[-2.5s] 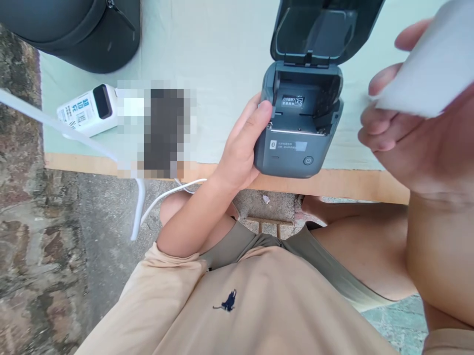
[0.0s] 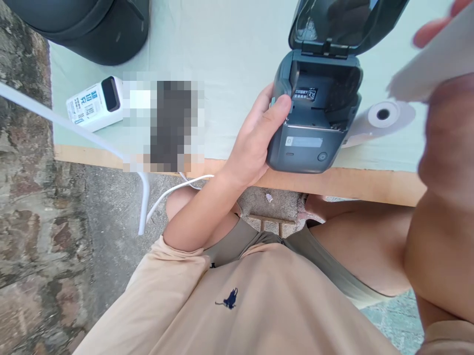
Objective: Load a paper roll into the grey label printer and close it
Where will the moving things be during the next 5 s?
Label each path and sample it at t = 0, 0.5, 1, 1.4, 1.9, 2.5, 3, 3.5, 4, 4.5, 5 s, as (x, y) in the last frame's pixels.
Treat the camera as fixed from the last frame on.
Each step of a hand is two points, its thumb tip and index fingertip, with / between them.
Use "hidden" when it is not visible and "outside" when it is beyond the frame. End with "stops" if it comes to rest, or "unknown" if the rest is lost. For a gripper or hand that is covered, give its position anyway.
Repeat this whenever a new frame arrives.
grey label printer: (315, 116) (307, 124) (307, 121) (309, 124) (310, 117) (318, 114) (308, 124) (310, 125) (312, 121) (315, 129) (309, 125)
thin paper roll with wide black core: hidden (344, 89) (332, 106) (340, 105) (318, 114) (316, 154) (300, 168) (305, 164) (306, 141) (320, 126) (361, 108)
left hand: (286, 87)/(305, 88) (297, 88)/(308, 82) (300, 85)/(305, 84) (298, 90)/(306, 82) (298, 86)/(305, 85) (321, 134)/(296, 69) (304, 130)/(301, 89) (283, 78)/(306, 90) (277, 73)/(306, 90) (313, 93)/(318, 80) (288, 88)/(304, 88)

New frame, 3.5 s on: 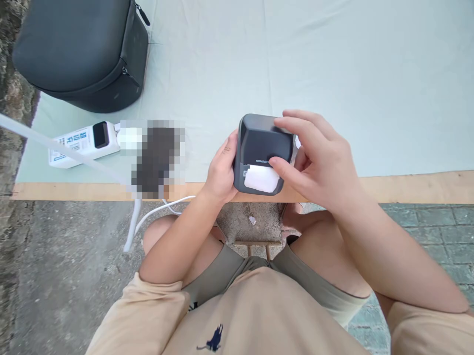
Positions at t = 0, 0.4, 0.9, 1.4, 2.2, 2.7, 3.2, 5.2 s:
thin paper roll with wide black core: (261, 177) (261, 163) (271, 153) (290, 141) (329, 115) stops
thick paper roll with narrow core: (298, 143) (298, 143) (298, 143) (298, 143) (298, 147) (335, 109) hidden (265, 176)
left hand: (239, 127)/(258, 132) (236, 124)/(257, 132) (255, 135)/(263, 127) (244, 132)/(256, 131) (242, 132)/(257, 132) (244, 131)/(255, 130) (248, 133)/(256, 124) (268, 172)/(257, 127)
right hand: (275, 160)/(269, 124) (275, 135)/(281, 123) (276, 151)/(272, 140) unknown

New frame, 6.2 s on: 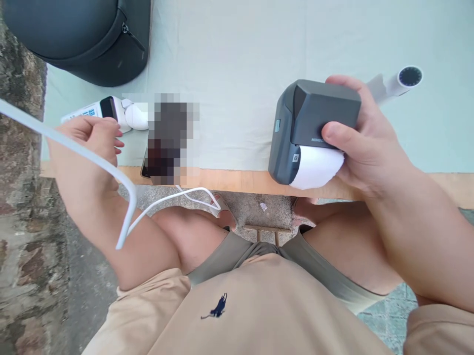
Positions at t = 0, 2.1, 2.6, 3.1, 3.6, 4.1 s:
grey label printer: (313, 132) (297, 130) (292, 134) (290, 139) (292, 141) (290, 137)
thick paper roll with narrow core: (317, 167) (292, 172) (284, 170) (292, 139) (296, 143) (413, 75)
left hand: (115, 124)/(120, 128) (243, 99)/(288, 115) (252, 95)/(282, 122) (273, 120)/(282, 126) (279, 118)/(290, 121) (258, 110)/(283, 119)
right hand: (321, 132)/(320, 85) (295, 140)/(308, 88) (294, 164)/(304, 80) (311, 100)/(319, 101) (299, 138)/(307, 120) (446, 35)/(368, 72)

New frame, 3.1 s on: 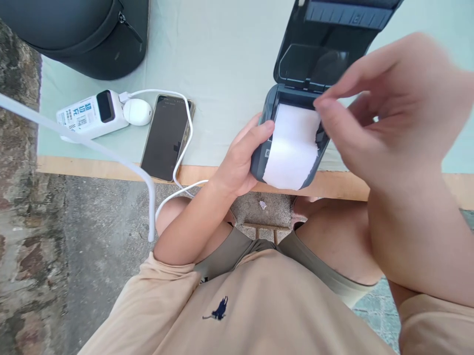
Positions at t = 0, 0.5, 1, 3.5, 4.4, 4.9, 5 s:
thin paper roll with wide black core: (413, 77) (413, 77) hidden hidden (293, 133) stops
thick paper roll with narrow core: (294, 136) (298, 141) (425, 69) hidden hidden hidden hidden
left hand: (275, 115)/(285, 122) (281, 113)/(292, 118) (259, 106)/(286, 115) (279, 112)/(287, 111) (283, 118)/(283, 111) (298, 126)/(284, 112) (298, 133)/(283, 112)
right hand: (315, 95)/(323, 97) (301, 135)/(310, 117) (466, 23)/(376, 66) unknown

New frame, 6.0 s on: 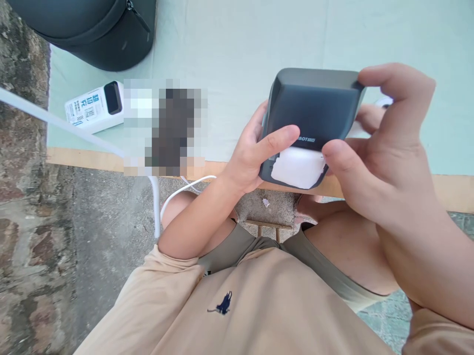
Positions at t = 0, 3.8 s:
thin paper roll with wide black core: (299, 168) outside
left hand: (303, 111)/(303, 102) (289, 97)/(307, 112)

